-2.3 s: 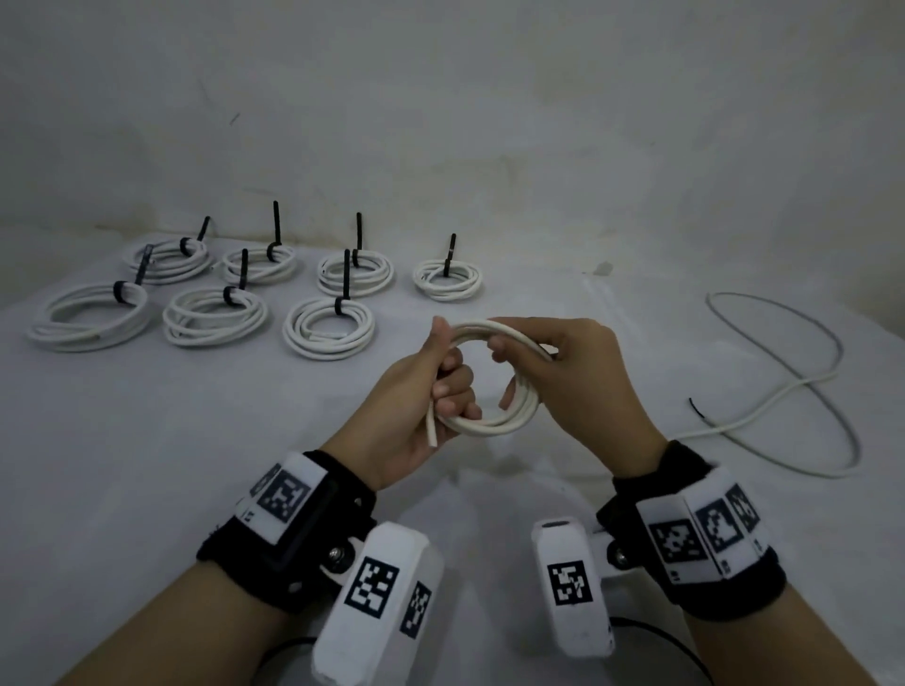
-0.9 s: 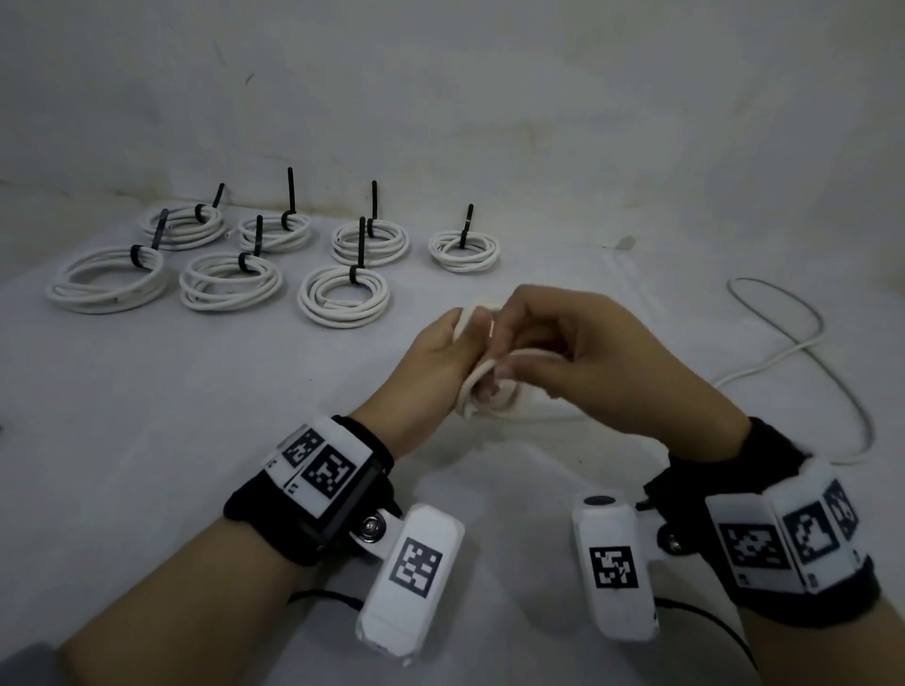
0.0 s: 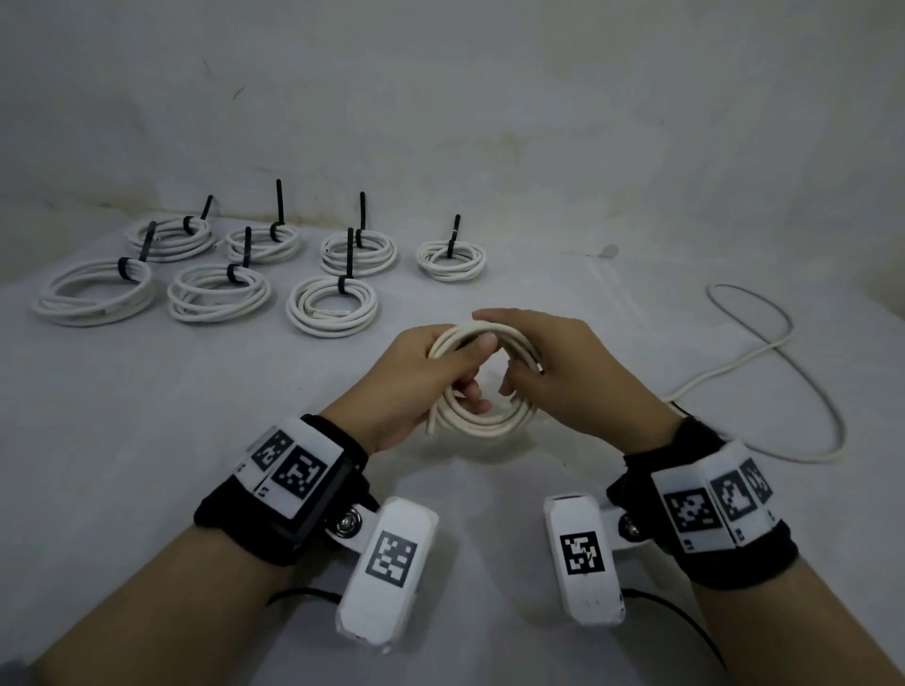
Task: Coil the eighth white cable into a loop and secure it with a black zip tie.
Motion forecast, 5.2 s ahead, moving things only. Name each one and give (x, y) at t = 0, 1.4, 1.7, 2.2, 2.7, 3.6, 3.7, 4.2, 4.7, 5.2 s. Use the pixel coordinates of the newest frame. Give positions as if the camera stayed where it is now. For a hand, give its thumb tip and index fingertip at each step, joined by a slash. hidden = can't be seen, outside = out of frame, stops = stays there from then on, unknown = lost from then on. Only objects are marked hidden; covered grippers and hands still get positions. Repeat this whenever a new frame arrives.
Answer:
white cable: (484, 379) (440, 333) (392, 306) (418, 319) (482, 367) (474, 348) (446, 324) (400, 301) (380, 296) (461, 347)
left hand: (492, 337)/(495, 355) (396, 269)/(398, 313) (334, 259)/(353, 297) (378, 280)/(400, 306) (477, 334)/(482, 349) (431, 272)/(433, 319) (391, 256)/(402, 300) (332, 250)/(356, 285) (310, 249)/(345, 281) (438, 290)/(446, 330)
right hand: (517, 363)/(472, 317) (542, 314)/(526, 318) (562, 339)/(558, 339) (492, 412)/(456, 403) (476, 370)/(490, 354) (538, 302)/(545, 313) (556, 302)/(564, 307) (557, 332)/(542, 318) (511, 374)/(483, 372) (473, 358)/(490, 348)

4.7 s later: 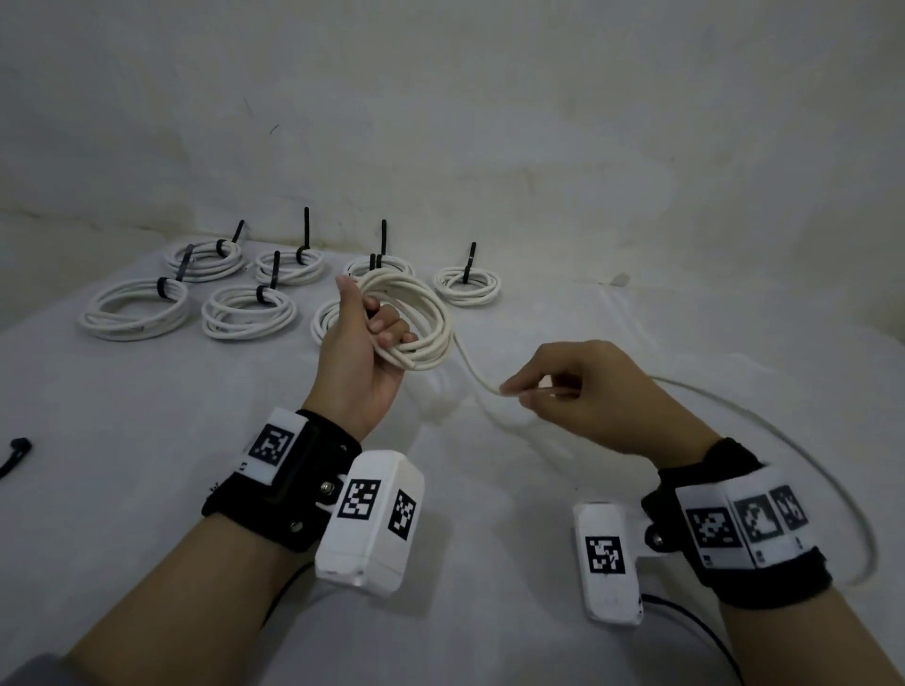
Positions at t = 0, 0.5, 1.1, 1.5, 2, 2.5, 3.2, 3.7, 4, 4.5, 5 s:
white cable: (404, 321) (480, 371) (501, 403) (445, 335) (434, 336) (442, 344) (489, 370) (429, 324) (439, 338) (459, 350) (492, 418)
left hand: (340, 276)/(372, 306) (459, 317)/(465, 354) (470, 318)/(480, 369) (387, 273)/(407, 313) (375, 279)/(405, 315) (423, 295)/(432, 330) (420, 291)/(473, 336) (365, 266)/(400, 296) (388, 274)/(420, 310) (417, 283)/(446, 323) (497, 345)/(517, 394)
right hand: (526, 397)/(500, 395) (491, 382)/(508, 372) (545, 329)/(548, 330) (579, 346)/(576, 336) (523, 397)/(478, 390) (490, 408)/(444, 393) (559, 344)/(537, 332) (553, 372)/(536, 361) (508, 409)/(473, 399) (468, 436)/(453, 422) (484, 382)/(500, 375)

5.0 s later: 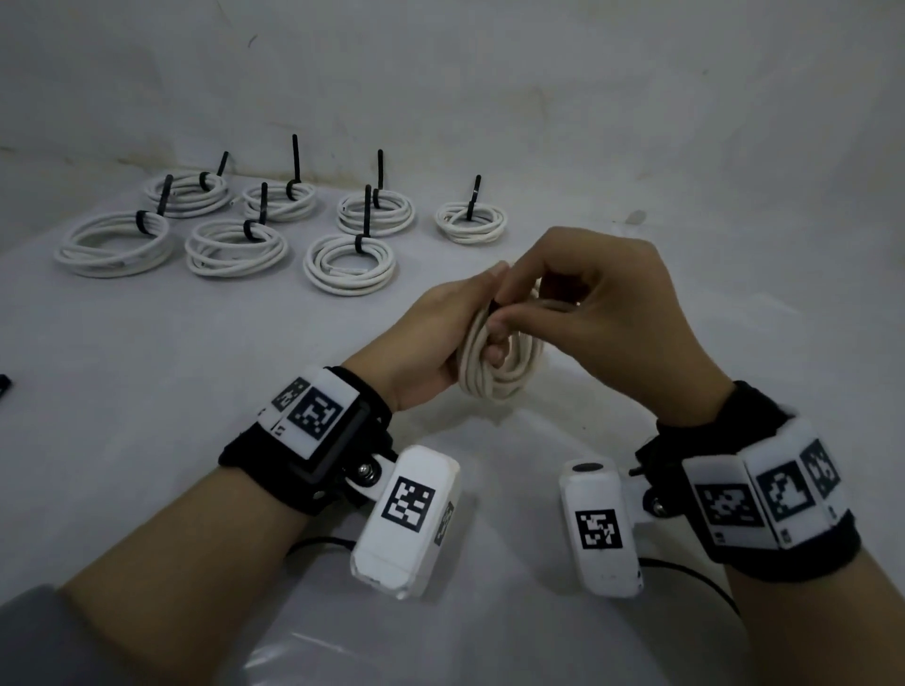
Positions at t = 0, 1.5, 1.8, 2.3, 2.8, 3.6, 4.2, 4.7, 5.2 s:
white cable: (498, 351) (495, 341) (491, 334) (499, 348) (389, 329) (384, 331) (557, 319) (530, 342) (522, 353)
black zip tie: (4, 385) (4, 385) (4, 385) (4, 385) outside outside (624, 154) (552, 255) (541, 267)
left hand: (504, 273)/(525, 324) (497, 297)/(498, 307) (482, 269)/(492, 298) (496, 284)/(498, 308) (122, 271)/(131, 288) (58, 254)/(61, 257) (577, 264)/(573, 212) (535, 315)/(535, 273) (527, 315)/(532, 281)
right hand: (489, 310)/(507, 301) (519, 301)/(495, 285) (508, 274)/(493, 302) (517, 260)/(521, 321) (405, 236)/(414, 300) (411, 244)/(420, 302) (604, 249)/(602, 303) (564, 257)/(551, 312) (546, 265)/(534, 321)

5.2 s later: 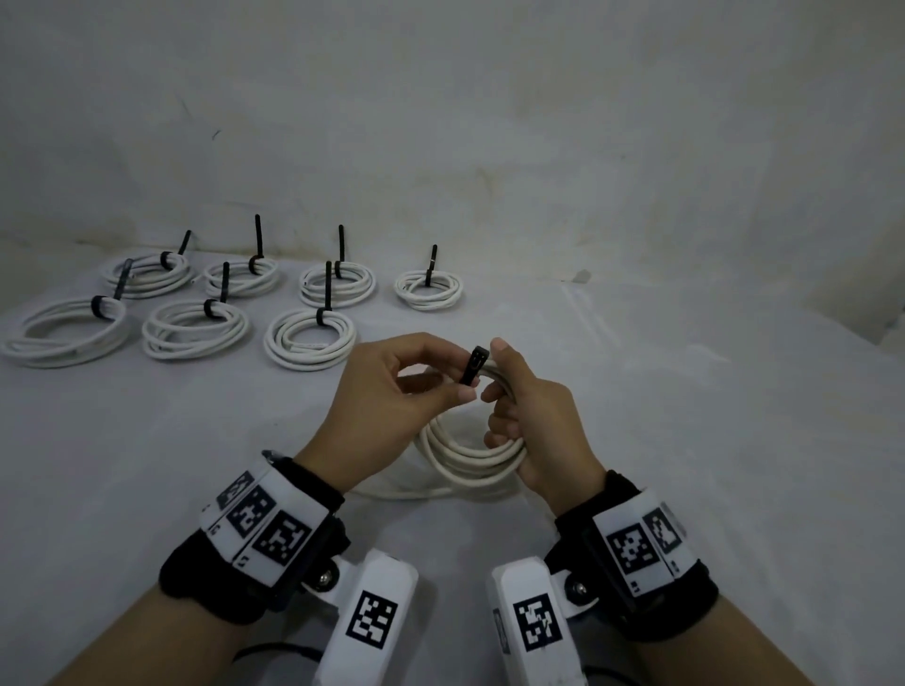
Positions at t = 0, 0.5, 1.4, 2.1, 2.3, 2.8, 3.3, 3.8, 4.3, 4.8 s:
white cable: (474, 429) (478, 419) (512, 379) (494, 390) (488, 394) (462, 416) (466, 416) (462, 413) (454, 411) (463, 421)
black zip tie: (474, 366) (477, 358) (539, 328) (513, 337) (507, 340) (465, 355) (475, 343) (462, 335) (454, 324) (472, 342)
left hand: (475, 393)/(476, 365) (485, 395)/(475, 354) (408, 353)/(437, 366) (435, 334)/(459, 303) (451, 337)/(479, 332) (453, 347)/(458, 306) (483, 373)/(485, 322) (456, 342)/(463, 311) (439, 328)/(440, 310) (462, 344)/(469, 319)
right hand: (492, 341)/(485, 394) (501, 342)/(482, 367) (557, 318)/(541, 346) (528, 322)/(521, 354) (517, 326)/(517, 362) (485, 330)/(466, 373) (500, 324)/(463, 357) (486, 329)/(459, 363) (537, 302)/(469, 314) (498, 351)/(500, 331)

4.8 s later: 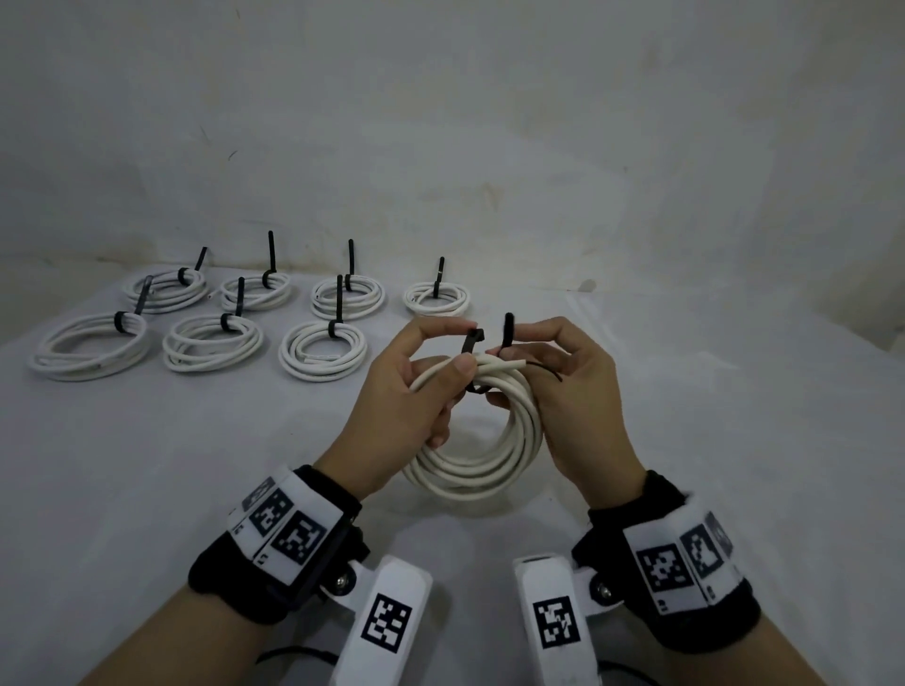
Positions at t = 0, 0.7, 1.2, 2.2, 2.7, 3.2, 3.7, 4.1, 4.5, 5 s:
white cable: (474, 429) (468, 442) (470, 450) (467, 457) (474, 466) (466, 433) (478, 438) (472, 431) (469, 421) (471, 405)
black zip tie: (482, 352) (478, 367) (489, 379) (497, 390) (501, 388) (464, 342) (463, 345) (451, 339) (452, 330) (469, 321)
left hand: (472, 354)/(478, 329) (476, 358)/(477, 340) (492, 373)/(489, 349) (506, 404)/(497, 376) (511, 409)/(500, 386) (460, 350)/(462, 354) (452, 353)/(461, 363) (436, 345)/(452, 353) (467, 374)/(454, 342) (460, 360)/(463, 346)
right hand: (507, 360)/(508, 341) (502, 377)/(484, 361) (503, 374)/(491, 359) (509, 346)/(512, 357) (512, 352)/(519, 354) (480, 371)/(487, 358) (498, 356)/(505, 360) (492, 365)/(503, 372) (484, 368)/(503, 364) (498, 364)/(514, 361)

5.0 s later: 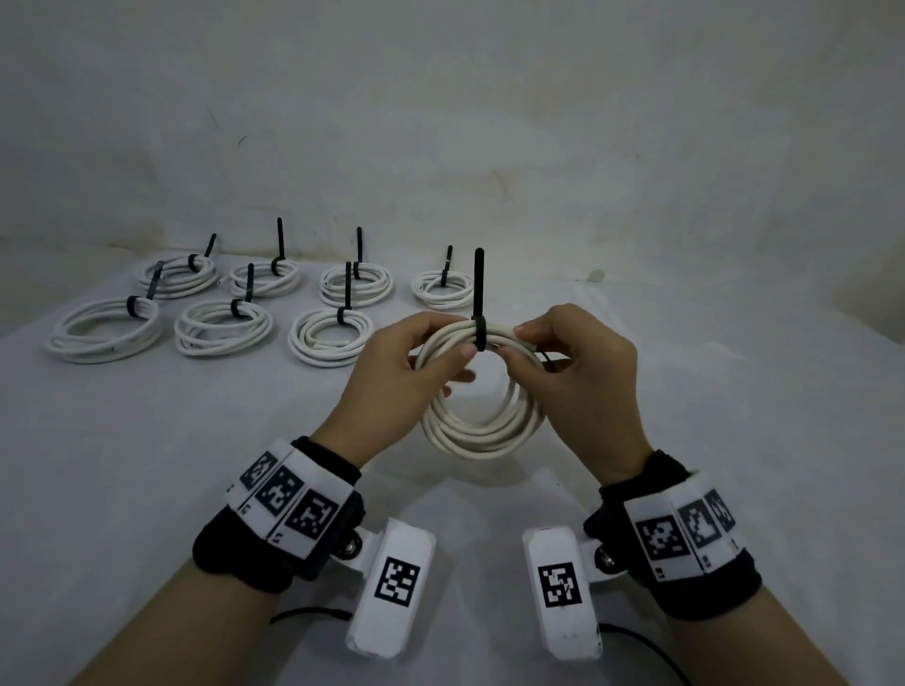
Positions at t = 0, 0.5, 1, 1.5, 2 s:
white cable: (481, 389) (488, 415) (479, 397) (484, 360) (453, 344)
black zip tie: (479, 306) (493, 333) (475, 314) (488, 302) (446, 305)
left hand: (470, 345)/(473, 331) (476, 367)/(483, 363) (461, 351)/(465, 346) (450, 334)/(463, 316) (455, 328)/(423, 310)
right hand: (508, 349)/(524, 346) (486, 323)/(489, 332) (476, 340)/(482, 338) (534, 325)/(510, 350) (511, 393)/(501, 376)

